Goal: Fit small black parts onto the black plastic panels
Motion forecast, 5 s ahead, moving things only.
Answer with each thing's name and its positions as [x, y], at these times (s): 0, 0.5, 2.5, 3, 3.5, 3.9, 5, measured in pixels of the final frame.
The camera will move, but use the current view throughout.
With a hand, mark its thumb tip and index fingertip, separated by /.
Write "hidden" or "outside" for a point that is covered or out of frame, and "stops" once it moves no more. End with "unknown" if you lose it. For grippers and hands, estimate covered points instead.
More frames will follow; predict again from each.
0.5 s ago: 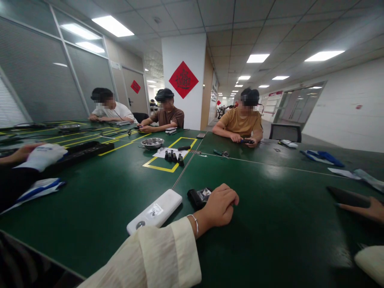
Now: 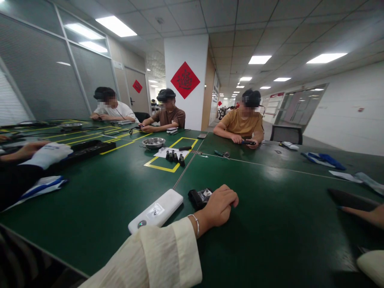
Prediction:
large glossy black plastic panel: hidden [292, 185] [250, 219] [250, 219] [250, 219] [252, 220] [253, 219]
left hand: [227, 207]/[234, 209] [230, 201]/[237, 200] [224, 192]/[229, 192] [224, 192]/[229, 193] [226, 195]/[232, 197] [228, 195]/[233, 202] [231, 200]/[232, 209]

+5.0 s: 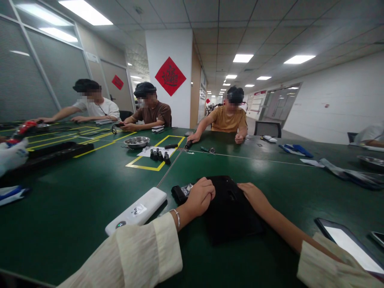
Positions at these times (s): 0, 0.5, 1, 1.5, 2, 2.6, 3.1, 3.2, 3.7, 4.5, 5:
large glossy black plastic panel: [230, 208] [230, 208] [230, 208] [230, 208] [230, 208] [230, 208] [230, 208] [230, 208] [229, 208] [220, 213] [217, 217]
small black hinge bracket: [183, 193] [183, 193] [183, 193] [183, 193] [183, 193] [183, 193] [183, 193] [183, 193] [176, 191] [211, 172] [224, 184]
left hand: [211, 193]/[212, 202] [210, 194]/[213, 200] [211, 194]/[212, 202] [210, 192]/[212, 200] [207, 195]/[211, 201] [207, 195]/[211, 201] [205, 194]/[211, 186] [201, 189]/[205, 179] [193, 181]/[193, 173] [210, 179]/[210, 174] [219, 195]/[224, 189]
right hand: [241, 191]/[233, 189] [241, 191]/[234, 188] [242, 190]/[234, 189] [241, 191]/[235, 188] [242, 190]/[235, 188] [241, 191]/[235, 188] [241, 190]/[235, 187] [241, 190]/[235, 188] [242, 190]/[235, 188] [239, 192]/[229, 185] [234, 197]/[229, 179]

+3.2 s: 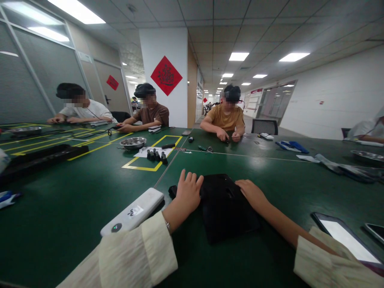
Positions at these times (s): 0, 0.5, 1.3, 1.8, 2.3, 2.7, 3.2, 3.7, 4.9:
large glossy black plastic panel: [227, 206] [226, 207] [217, 213] [213, 217] stops
small black hinge bracket: [174, 192] [172, 192] [207, 172] [221, 183] [230, 185] [224, 187] [227, 190] [221, 192] [217, 194]
left hand: [198, 189]/[202, 178] [190, 181]/[190, 172] [206, 178]/[207, 173] [216, 195]/[221, 188] [216, 197]/[224, 195] [215, 197]/[218, 182] [207, 178]/[208, 171] [197, 174]/[197, 169] [197, 172]/[195, 169]
right hand: [239, 188]/[232, 186] [239, 189]/[233, 187] [237, 190]/[226, 184] [231, 195]/[226, 178] [232, 196]/[242, 175] [231, 198]/[235, 176] [231, 196]/[229, 178] [227, 195]/[222, 179] [227, 192]/[223, 174]

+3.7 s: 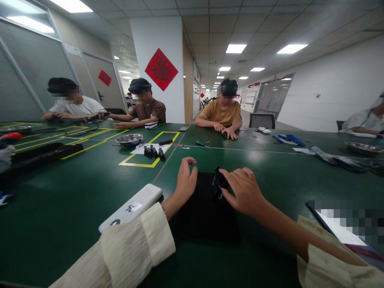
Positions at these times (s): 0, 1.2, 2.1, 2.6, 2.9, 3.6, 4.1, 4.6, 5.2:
left hand: [194, 168]/[194, 163] [194, 166]/[192, 163] [197, 169]/[196, 166] [201, 171]/[196, 166] [202, 170]/[200, 169] [217, 182]/[221, 188] [219, 188]/[221, 189] [212, 183]/[215, 184] [185, 163]/[184, 171]
right hand: [224, 187]/[219, 172] [224, 185]/[220, 167] [236, 182]/[231, 178] [236, 183]/[232, 179] [234, 176]/[229, 173] [224, 189]/[222, 190] [224, 188]/[221, 187] [227, 194]/[217, 188] [206, 190]/[207, 178]

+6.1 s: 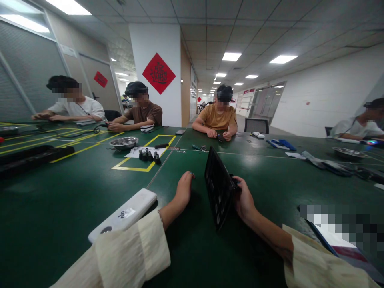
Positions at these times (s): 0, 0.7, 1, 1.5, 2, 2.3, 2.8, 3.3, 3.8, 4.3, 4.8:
left hand: [191, 175]/[194, 180] [205, 182]/[202, 191] [204, 179]/[199, 191] [205, 184]/[206, 191] [206, 185]/[204, 192] [207, 183]/[207, 191] [207, 184]/[206, 190] [206, 186]/[204, 191] [205, 187]/[203, 187] [206, 186]/[204, 189] [206, 184]/[205, 191]
right hand: [236, 181]/[234, 178] [234, 184]/[234, 180] [233, 184]/[232, 180] [232, 185]/[231, 182] stops

